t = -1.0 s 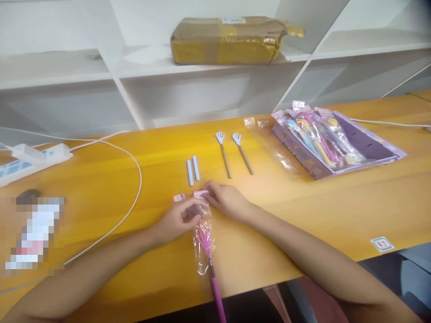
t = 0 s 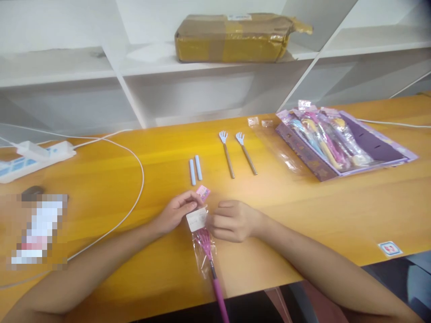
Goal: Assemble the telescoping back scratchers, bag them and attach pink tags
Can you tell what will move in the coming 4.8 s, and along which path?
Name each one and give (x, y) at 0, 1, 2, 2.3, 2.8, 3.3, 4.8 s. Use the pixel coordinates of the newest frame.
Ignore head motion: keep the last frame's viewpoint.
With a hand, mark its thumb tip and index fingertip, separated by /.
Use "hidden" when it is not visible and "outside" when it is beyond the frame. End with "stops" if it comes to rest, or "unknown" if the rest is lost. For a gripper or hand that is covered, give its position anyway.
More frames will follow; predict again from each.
pink paper tag: (197, 219) (207, 188) (208, 193) (206, 194) (207, 196) (208, 203) (208, 211)
left hand: (198, 203)/(201, 206) (196, 210)/(211, 204) (184, 191)/(208, 201) (182, 188)/(207, 201) (183, 188)/(206, 200) (186, 194)/(206, 202) (188, 196)/(206, 198)
right hand: (210, 226)/(218, 233) (214, 186)/(219, 189) (216, 196)/(220, 195) (214, 195)/(212, 189) (214, 201)/(207, 191) (212, 203)/(205, 196) (218, 200)/(210, 205)

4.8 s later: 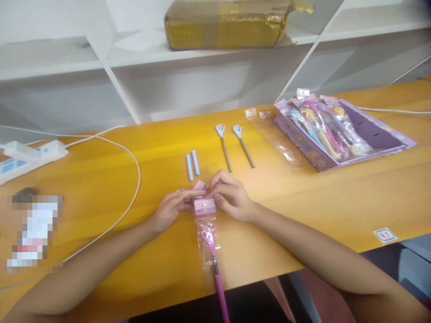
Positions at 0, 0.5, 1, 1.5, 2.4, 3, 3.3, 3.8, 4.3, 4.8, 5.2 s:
pink back scratcher in clear plastic bag: (214, 264) (213, 263) (211, 256) (212, 260) (213, 266) (213, 267) (213, 268) (213, 268) (214, 268) (214, 267) (224, 277)
pink paper tag: (205, 206) (204, 210) (201, 203) (200, 207) (200, 216) (200, 213) (199, 212) (201, 212) (202, 215) (199, 215) (215, 234)
left hand: (185, 192)/(203, 194) (187, 195)/(204, 193) (195, 202)/(202, 188) (199, 206)/(202, 186) (203, 215)/(202, 212) (204, 221)/(202, 212) (203, 221)/(200, 211) (201, 221)/(201, 211) (196, 222)/(202, 211) (203, 225)/(202, 215) (181, 206)/(200, 223)
right hand: (215, 195)/(207, 200) (215, 200)/(209, 205) (205, 201)/(202, 176) (208, 202)/(207, 201) (211, 221)/(214, 220) (202, 222)/(208, 222) (203, 221)/(203, 223) (207, 221)/(210, 223) (217, 222)/(217, 222) (212, 234)/(211, 232) (225, 322)/(229, 304)

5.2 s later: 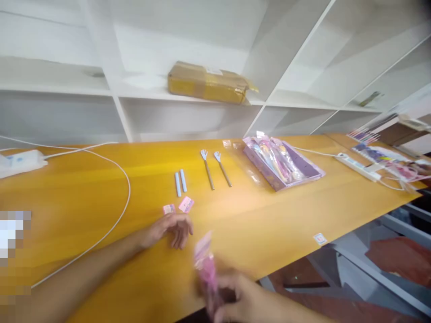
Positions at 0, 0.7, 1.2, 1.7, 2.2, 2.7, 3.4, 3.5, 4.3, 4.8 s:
pink back scratcher in clear plastic bag: (211, 289) (281, 161) stops
pink paper tag: (203, 245) (268, 139) (267, 139) (272, 136) stops
light blue handle sleeve: (178, 184) (178, 184) (178, 184) (178, 184) (178, 184) (168, 184) (158, 184) (159, 184) (167, 193) (167, 193)
telescoping metal rod with blue claw: (223, 170) (223, 170) (223, 170) (223, 170) (223, 170) (225, 169) (218, 166) (215, 165) (204, 170) (211, 162)
left hand: (177, 216)/(190, 234) (182, 222)/(190, 241) (184, 223)/(190, 244) (179, 215)/(179, 228) (165, 193)/(171, 189) (169, 195)/(172, 187) (155, 192)/(158, 185) (157, 190)/(159, 183) (168, 195)/(174, 183) (171, 193)/(175, 186)
right hand: (215, 322)/(217, 312) (272, 156)/(275, 153) (278, 147)/(275, 145) (244, 162)/(245, 157) (237, 160)/(241, 157) (220, 163)/(223, 164) (212, 153)/(215, 160) (210, 151)/(212, 159) (203, 164)/(202, 167) (209, 158)/(208, 161)

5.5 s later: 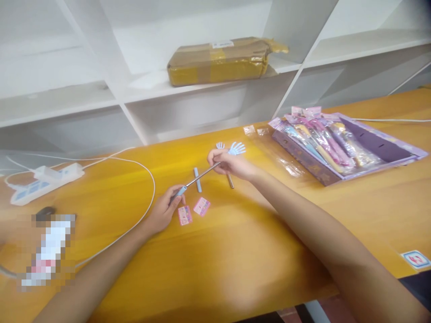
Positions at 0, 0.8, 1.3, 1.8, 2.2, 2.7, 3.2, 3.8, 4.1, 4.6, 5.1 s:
light blue handle sleeve: (179, 193) (181, 196) (179, 196) (180, 195) (177, 191) (176, 187) (188, 186) (188, 186) (187, 186) (186, 185) (161, 149)
telescoping metal rod with blue claw: (213, 167) (216, 169) (216, 172) (210, 175) (211, 168) (213, 165) (219, 161) (217, 161) (213, 163) (207, 167) (198, 143)
left hand: (180, 195)/(185, 189) (183, 197)/(189, 189) (182, 196)/(187, 190) (183, 197)/(188, 190) (179, 192)/(176, 185) (175, 188)/(174, 183) (180, 195)/(187, 194) (180, 193)/(185, 197) (181, 192)/(185, 197) (179, 191)/(184, 196) (161, 148)/(155, 156)
right hand: (215, 160)/(214, 165) (215, 165)/(213, 171) (213, 166)/(212, 173) (203, 170)/(202, 179) (221, 154)/(224, 152) (229, 154)/(238, 160) (236, 147)/(239, 153) (232, 148)/(231, 153) (225, 153)/(224, 158) (217, 157)/(220, 165) (211, 140)/(208, 147)

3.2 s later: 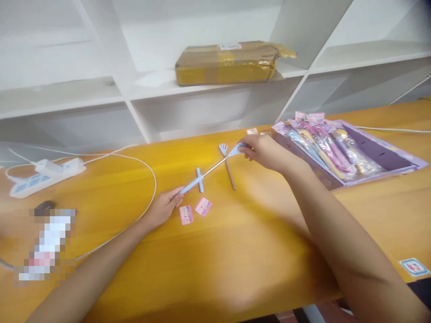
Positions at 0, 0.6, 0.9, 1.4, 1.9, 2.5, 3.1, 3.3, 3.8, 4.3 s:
light blue handle sleeve: (191, 186) (190, 185) (190, 185) (188, 184) (166, 147) (169, 151) (153, 148) (140, 144) (97, 146) (101, 144)
telescoping metal rod with blue claw: (222, 161) (220, 162) (217, 164) (210, 167) (205, 142) (206, 145) (205, 134) (205, 126) (230, 116) (231, 113)
left hand: (183, 193)/(189, 194) (182, 192)/(187, 196) (184, 191)/(187, 197) (182, 190)/(186, 195) (168, 146)/(161, 154) (179, 154)/(165, 163) (171, 147)/(148, 165) (156, 143)/(134, 161) (110, 144)/(90, 158) (118, 142)/(108, 155)
right hand: (241, 148)/(243, 154) (237, 150)/(235, 154) (230, 153)/(228, 159) (221, 158)/(224, 166) (221, 139)/(216, 147) (226, 138)/(203, 132) (224, 129)/(225, 132) (244, 115)/(245, 120) (331, 93)/(340, 96) (336, 96)/(332, 88)

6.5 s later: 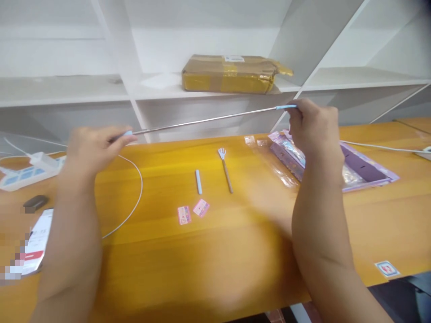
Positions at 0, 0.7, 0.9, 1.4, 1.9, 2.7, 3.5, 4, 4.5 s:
light blue handle sleeve: (123, 135) (147, 141) (153, 142) (156, 145) (173, 155) (175, 155) (154, 146) (136, 146) (139, 146)
telescoping metal rod with blue claw: (215, 118) (215, 125) (215, 127) (206, 135) (199, 147) (200, 149) (205, 135) (210, 135) (209, 137)
left hand: (130, 133)/(129, 130) (156, 141)/(152, 146) (160, 142)/(154, 148) (165, 145)/(156, 151) (182, 151)/(169, 162) (183, 157)/(177, 159) (160, 145)/(158, 151) (143, 146)/(141, 153) (140, 147)/(144, 147)
right hand: (289, 110)/(282, 107) (265, 115)/(260, 116) (254, 119)/(250, 120) (232, 131)/(231, 130) (216, 143)/(214, 142) (207, 147)/(207, 149) (237, 128)/(232, 131) (263, 126)/(260, 129) (258, 130)/(256, 131)

